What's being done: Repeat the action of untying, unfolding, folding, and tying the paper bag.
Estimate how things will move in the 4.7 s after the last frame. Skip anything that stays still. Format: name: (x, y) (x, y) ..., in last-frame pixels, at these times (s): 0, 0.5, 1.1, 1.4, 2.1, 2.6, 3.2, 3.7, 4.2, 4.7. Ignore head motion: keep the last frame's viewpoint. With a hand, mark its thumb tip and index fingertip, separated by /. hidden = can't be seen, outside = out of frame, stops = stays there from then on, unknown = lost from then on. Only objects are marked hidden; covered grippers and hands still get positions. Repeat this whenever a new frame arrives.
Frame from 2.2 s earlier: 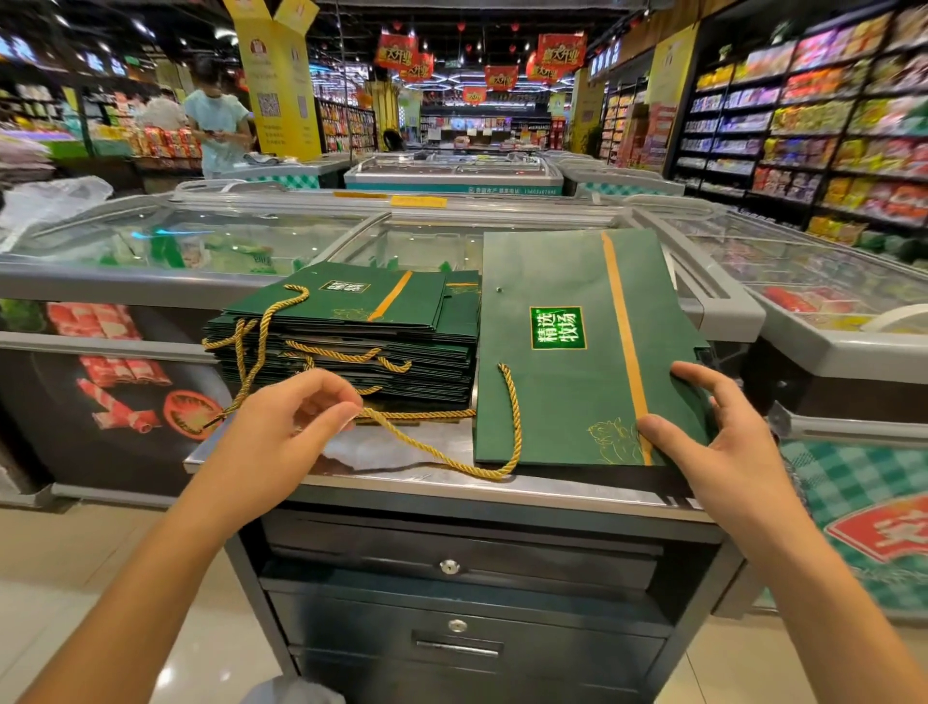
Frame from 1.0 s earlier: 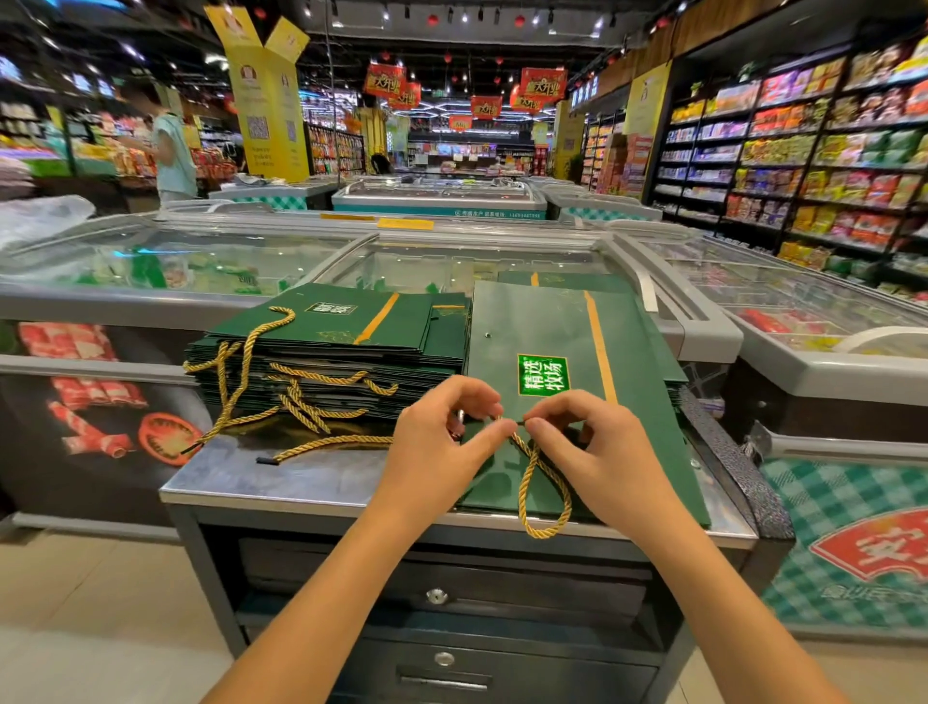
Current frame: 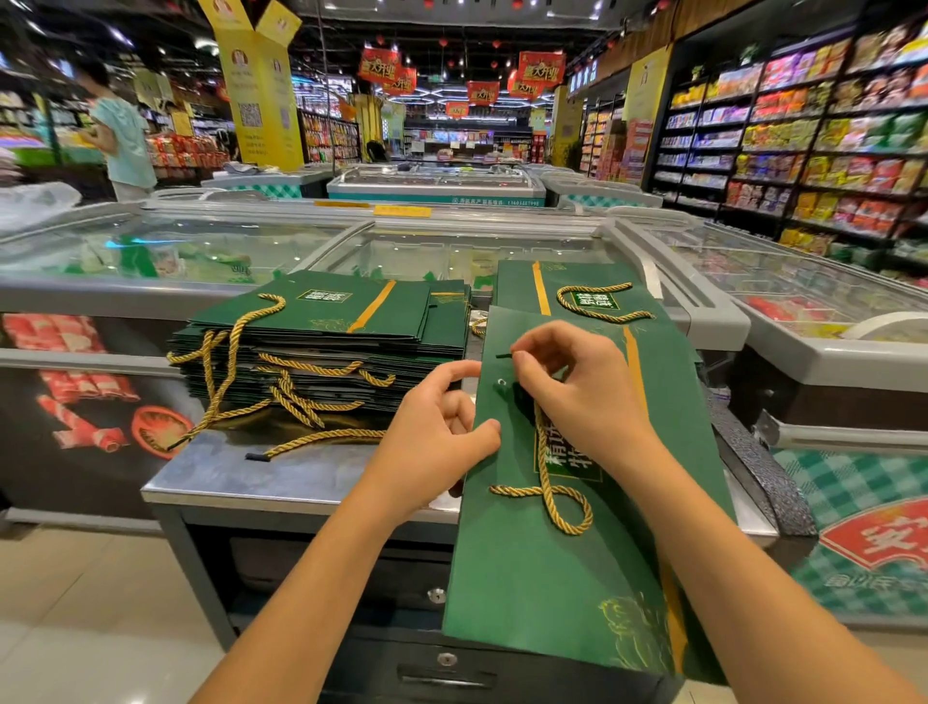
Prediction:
left hand: (496, 424)/(492, 371) (474, 402)/(491, 376) (481, 402)/(486, 367) (488, 403)/(496, 362) (509, 419)/(512, 388) (430, 376)/(445, 391) (485, 427)/(495, 419) (479, 422)/(484, 411) (481, 422)/(492, 413) (476, 424)/(491, 413)
right hand: (518, 359)/(515, 360) (521, 398)/(520, 394) (518, 399)/(515, 398) (521, 388)/(514, 385) (521, 390)/(502, 385) (517, 399)/(494, 392) (516, 400)/(501, 375) (495, 423)/(516, 419) (567, 382)/(577, 364) (561, 391)/(567, 373)

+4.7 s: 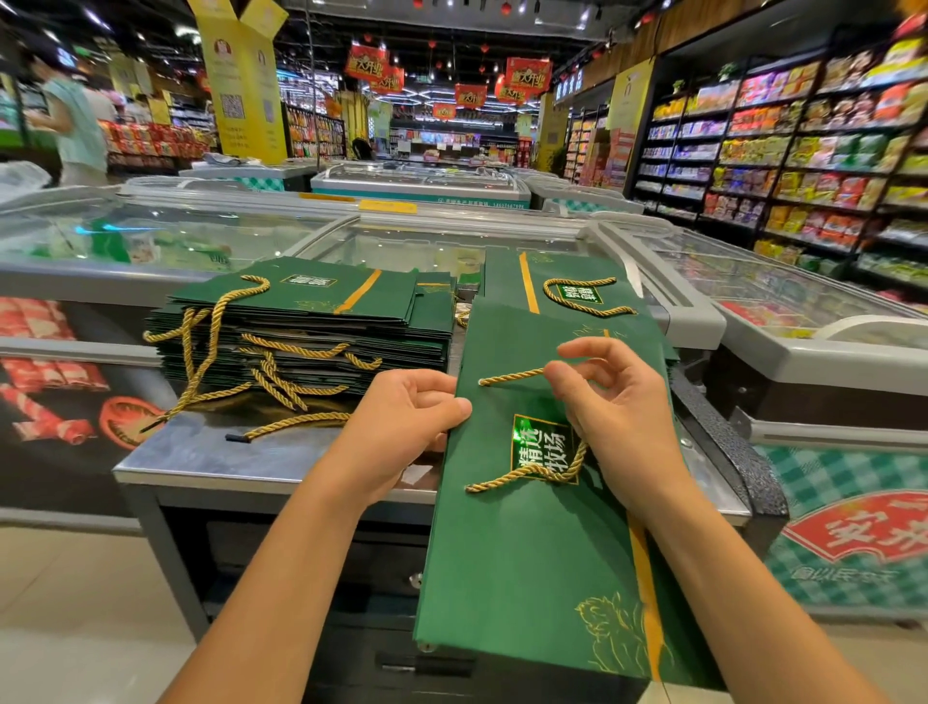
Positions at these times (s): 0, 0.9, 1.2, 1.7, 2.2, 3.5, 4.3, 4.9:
green paper gift bag with gold rope handles: (568, 457) (555, 411) (550, 357) (519, 263) (621, 199) (496, 371) (539, 429) (532, 429)
left hand: (463, 407)/(478, 397) (440, 372)/(445, 356) (421, 312)/(422, 299) (398, 230)/(395, 221) (454, 290)/(446, 299) (418, 382)/(421, 345) (537, 443)/(519, 441) (452, 365)/(461, 368)
right hand: (547, 374)/(554, 356) (656, 404)/(676, 373) (626, 401)/(652, 345) (519, 454)/(543, 305) (711, 278)/(675, 246) (559, 436)/(552, 432) (538, 396)/(551, 387) (529, 450)/(505, 434)

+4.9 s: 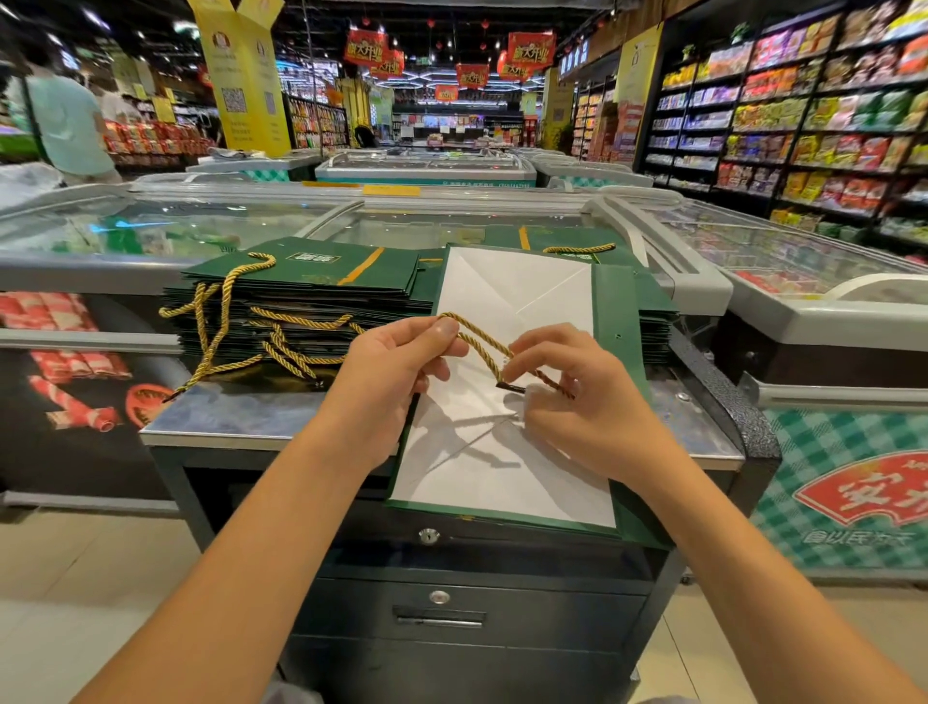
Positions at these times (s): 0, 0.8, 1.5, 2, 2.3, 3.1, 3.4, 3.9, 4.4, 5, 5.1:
green paper gift bag with gold rope handles: (529, 385) (532, 386) (545, 391) (529, 418) (533, 419) (534, 425) stops
left hand: (450, 326)/(459, 329) (512, 374)/(518, 362) (518, 374)/(527, 374) (595, 328)/(590, 332) (590, 336)/(586, 341) (625, 333)/(606, 325) (613, 342)/(598, 328) (609, 348)/(601, 333) (624, 348)/(610, 340) (587, 336)/(592, 333) (578, 329)/(581, 318)
right hand: (528, 406)/(502, 389) (524, 360)/(521, 370) (628, 347)/(630, 320) (630, 353)/(627, 336) (636, 353)/(629, 332) (627, 347)/(618, 330) (612, 356)/(605, 334) (627, 343)/(622, 343) (660, 343)/(647, 307) (606, 367)/(604, 319) (604, 369)/(606, 319)

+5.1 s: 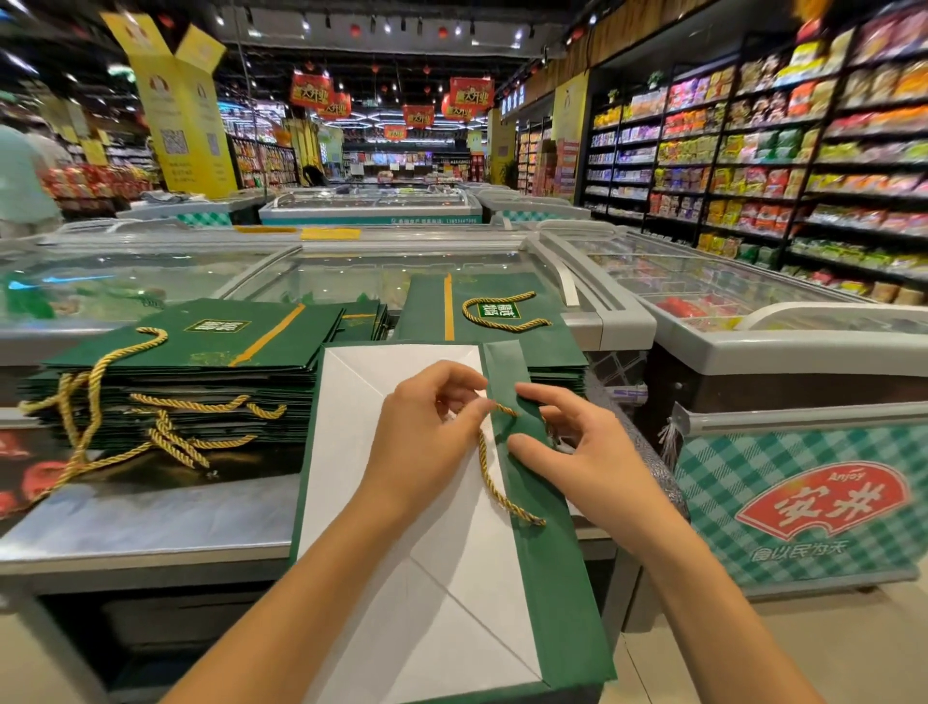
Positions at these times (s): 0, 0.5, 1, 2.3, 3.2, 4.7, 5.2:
green paper gift bag with gold rope handles: (438, 508) (439, 514) (433, 520) (410, 444) (449, 306) (472, 316) (473, 328)
left hand: (485, 396)/(486, 385) (426, 396)/(428, 410) (400, 399)/(410, 428) (340, 404)/(371, 354) (365, 354)/(349, 309) (461, 309)/(456, 290) (464, 323)/(456, 302)
right hand: (513, 437)/(513, 384) (508, 440)/(512, 384) (512, 440)/(516, 383) (437, 389)/(430, 347) (523, 352)/(558, 313) (472, 317)/(492, 294) (477, 332)/(494, 307)

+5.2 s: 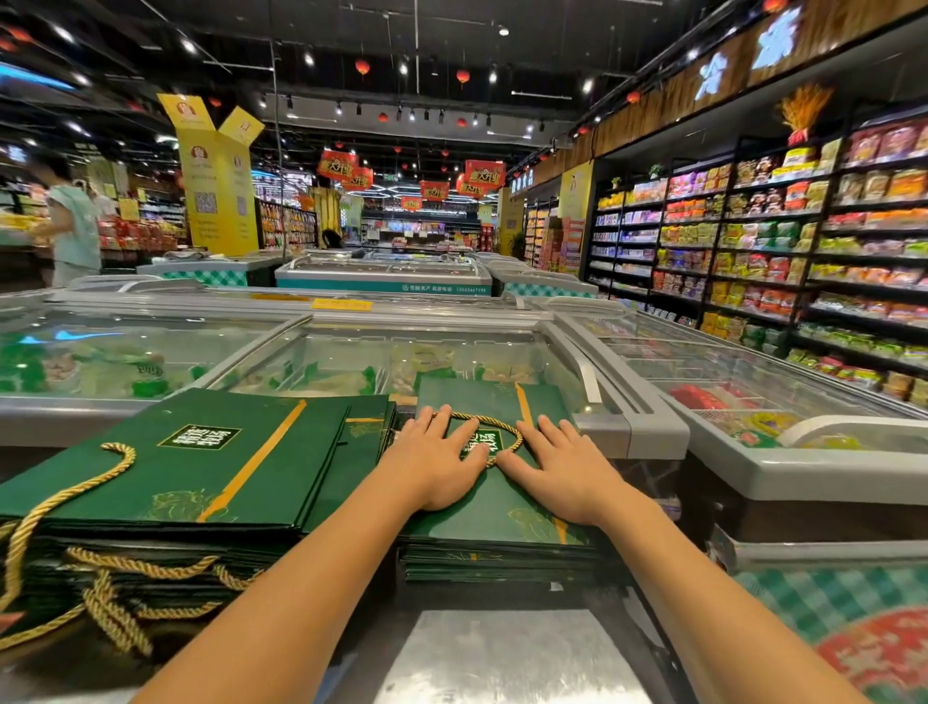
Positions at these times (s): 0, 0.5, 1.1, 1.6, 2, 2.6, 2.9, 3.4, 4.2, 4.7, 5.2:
green paper gift bag with gold rope handles: (496, 453) (589, 483) stops
green paper gift bag with gold rope handles: (191, 450) (191, 450) (196, 449) (190, 416) (280, 419) (474, 507) (460, 514) (456, 527) (461, 563) stops
left hand: (485, 442)/(475, 411) (286, 397)/(274, 390) (52, 486)/(22, 471) outside (58, 520)/(59, 510) (340, 597)/(329, 570) (331, 601)/(320, 576) (325, 605)/(312, 590) (379, 694)/(377, 631) (358, 657)/(345, 622) (356, 651)/(339, 618)
right hand: (499, 454)/(517, 418) (374, 414)/(387, 425) (230, 486)/(313, 493) (234, 477)/(310, 432) (380, 528)/(411, 451) (585, 664)/(611, 568) (559, 693)/(575, 597) outside (455, 554)/(469, 593) (468, 608)/(462, 527) (388, 649)/(388, 634)

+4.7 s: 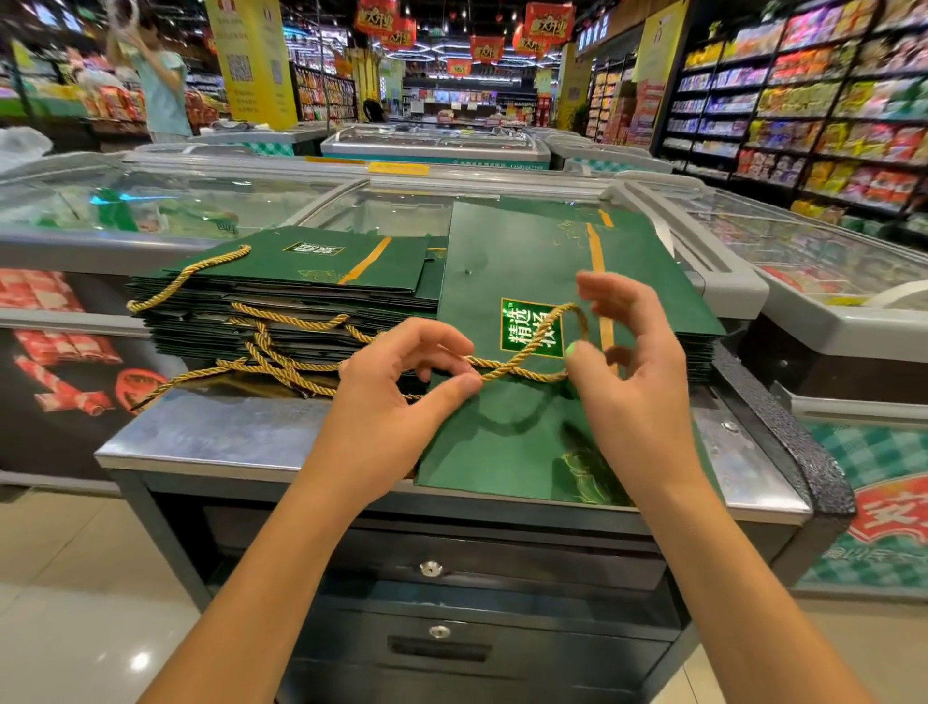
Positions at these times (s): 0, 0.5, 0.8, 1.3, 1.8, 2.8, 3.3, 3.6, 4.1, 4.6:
green paper gift bag with gold rope handles: (558, 341) (556, 339) (555, 342) (560, 340) (560, 340) (576, 444) (564, 439) stops
left hand: (478, 384)/(469, 355) (478, 376)/(464, 352) (473, 379)/(464, 370) (486, 419)/(485, 402) (474, 384)/(478, 384) (472, 386)/(468, 337) (451, 371)/(471, 342) (468, 367)/(478, 336) (483, 368)/(490, 334) (412, 331)/(426, 339)
right hand: (573, 353)/(570, 290) (504, 378)/(502, 371) (480, 409)/(481, 388) (510, 380)/(511, 373) (499, 399)/(486, 384) (500, 332)/(492, 318) (511, 357)/(511, 354) (505, 358)/(501, 352) (504, 348)/(469, 326) (504, 362)/(465, 345)

